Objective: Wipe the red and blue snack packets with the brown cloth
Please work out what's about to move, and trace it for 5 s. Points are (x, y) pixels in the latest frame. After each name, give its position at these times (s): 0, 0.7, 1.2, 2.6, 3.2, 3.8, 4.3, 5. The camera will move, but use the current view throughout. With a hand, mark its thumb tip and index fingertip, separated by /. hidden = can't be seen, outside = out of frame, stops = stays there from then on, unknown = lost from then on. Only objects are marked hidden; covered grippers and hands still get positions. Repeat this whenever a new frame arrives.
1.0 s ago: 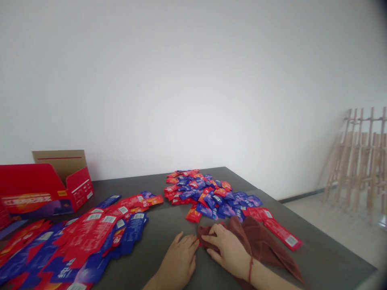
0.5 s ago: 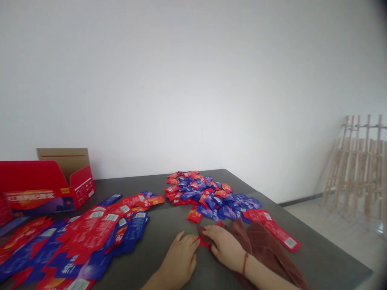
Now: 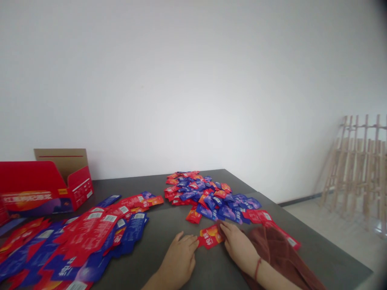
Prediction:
brown cloth: (275, 254) (272, 255) (269, 252) (268, 246) (271, 250) (260, 250) (269, 249) (276, 252)
red snack packet: (210, 237) (208, 236) (210, 234) (206, 233) (206, 242) (200, 245) (205, 244) (206, 242)
left hand: (192, 257)/(204, 245) (190, 257)/(203, 245) (188, 256)/(202, 245) (190, 255)/(203, 245) (195, 250)/(199, 247) (187, 246)/(190, 233) stops
right hand: (228, 241)/(218, 226) (222, 235)/(217, 229) (222, 255)/(211, 242) (218, 240)/(209, 233) (223, 241)/(212, 231) (208, 244)/(201, 240) (225, 251)/(210, 241) (227, 246)/(213, 236)

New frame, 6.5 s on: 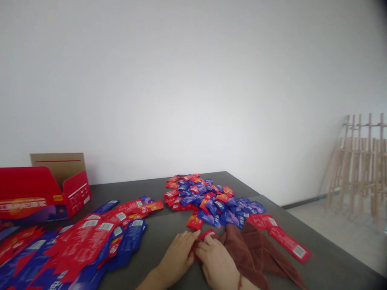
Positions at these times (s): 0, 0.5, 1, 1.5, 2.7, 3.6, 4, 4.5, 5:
brown cloth: (257, 251) (266, 248) (270, 246) (269, 247) (269, 246) (271, 245) (271, 244) (270, 242) (254, 243)
red snack packet: (201, 240) (203, 246) (208, 243) (196, 246) (121, 277) stops
red snack packet: (195, 222) (195, 222) (195, 222) (195, 222) (197, 225) (221, 249) (220, 249) (205, 235) (196, 240)
left hand: (189, 255)/(202, 234) (190, 253)/(202, 233) (197, 251)/(205, 239) (188, 253)/(201, 238) (191, 238)/(195, 223) (217, 256)/(208, 248) (212, 258)/(205, 236) (191, 248)/(194, 237) (189, 247)/(194, 248)
right hand: (205, 260)/(195, 258) (218, 247)/(206, 240) (225, 239)/(214, 235) (224, 240)/(212, 235) (224, 241)/(212, 238) (227, 230)/(214, 218) (226, 231)/(216, 218) (225, 229)/(218, 219) (202, 246)/(196, 236)

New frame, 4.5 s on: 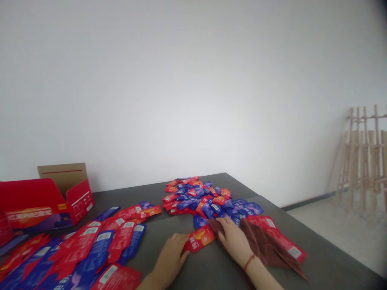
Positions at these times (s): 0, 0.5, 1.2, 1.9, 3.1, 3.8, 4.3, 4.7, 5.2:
brown cloth: (264, 245) (248, 246) (250, 248) (245, 245) (256, 244) (240, 245) (257, 243) (245, 242) (247, 245)
red snack packet: (200, 239) (191, 244) (194, 244) (190, 242) (197, 239) (190, 238) (198, 237) (191, 240) (190, 243)
left hand: (187, 252)/(191, 241) (185, 251)/(190, 252) (187, 251)/(192, 245) (186, 248)/(192, 244) (186, 248)/(191, 244) (182, 253)/(190, 241) (184, 254)/(192, 241) (185, 249)/(191, 242) (185, 247)/(191, 244)
right hand: (220, 232)/(214, 222) (198, 250)/(192, 240) (205, 241)/(199, 232) (198, 244)/(193, 238) (209, 240)/(204, 231) (194, 260)/(187, 253) (217, 247)/(208, 236) (199, 240)/(193, 233) (199, 252)/(193, 245)

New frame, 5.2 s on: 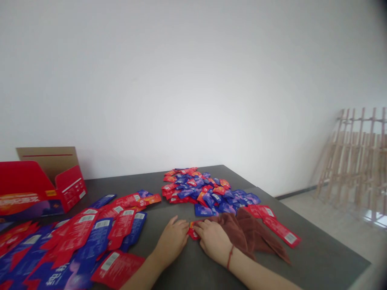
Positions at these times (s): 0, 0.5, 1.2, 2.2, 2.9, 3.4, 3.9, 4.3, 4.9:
brown cloth: (248, 231) (256, 233) (267, 236) (256, 237) (259, 237) (257, 237) (249, 240) (252, 240) (261, 240)
red snack packet: (193, 230) (199, 232) (198, 222) (197, 234) stops
left hand: (187, 234)/(193, 231) (187, 234)/(190, 236) (185, 228)/(187, 238) (182, 234)/(188, 224) stops
right hand: (201, 238)/(194, 232) (211, 233)/(203, 226) (226, 226)/(217, 214) (209, 243)/(201, 234) (211, 231)/(207, 228) (212, 243)/(201, 233) (204, 264)/(192, 251) (202, 260)/(194, 248) (215, 242)/(205, 233)

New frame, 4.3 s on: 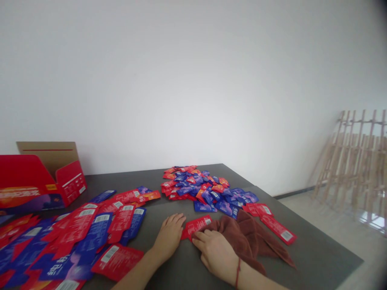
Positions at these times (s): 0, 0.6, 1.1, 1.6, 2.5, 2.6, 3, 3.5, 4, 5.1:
brown cloth: (249, 237) (258, 237) (247, 234) (246, 236) (251, 236) (255, 237) (241, 235) (249, 239) (258, 235) (247, 233)
red snack packet: (196, 227) (196, 227) (190, 230) (187, 232) (190, 229) (193, 229) (182, 233) (193, 229) (193, 226) (187, 236)
left hand: (179, 229)/(187, 219) (180, 228)/(187, 220) (180, 228)/(186, 220) (179, 229)/(187, 220) (179, 228)/(187, 220) (179, 229)/(187, 221) (179, 228)/(187, 221) (178, 228)/(187, 221) (179, 228)/(187, 221) (188, 236)/(189, 213)
right hand: (200, 255)/(192, 243) (212, 237)/(203, 229) (199, 230)/(194, 226) (196, 240)/(190, 233) (202, 231)/(197, 227) (208, 228)/(203, 225) (190, 239)/(185, 233) (201, 252)/(191, 241) (210, 230)/(202, 223) (199, 232)/(191, 229)

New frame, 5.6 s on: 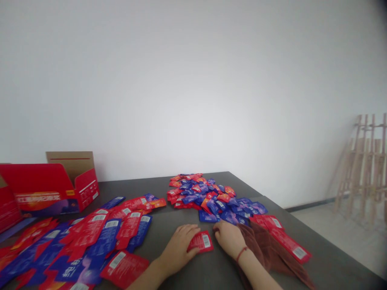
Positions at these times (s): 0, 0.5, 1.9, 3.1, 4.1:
brown cloth: (266, 250) (266, 248) (265, 246) (266, 248) (255, 246)
red snack packet: (199, 242) (181, 239) (76, 249) stops
blue snack packet: (210, 217) (210, 217) (201, 229) (201, 236) (192, 235)
left hand: (198, 251)/(203, 232) (187, 243)/(196, 234) (198, 247)/(195, 243) (197, 249)/(193, 235) (180, 240)/(187, 226)
right hand: (219, 231)/(214, 232) (218, 231)/(213, 232) (218, 231)/(212, 231) (216, 230)/(207, 228) (204, 238)/(199, 235)

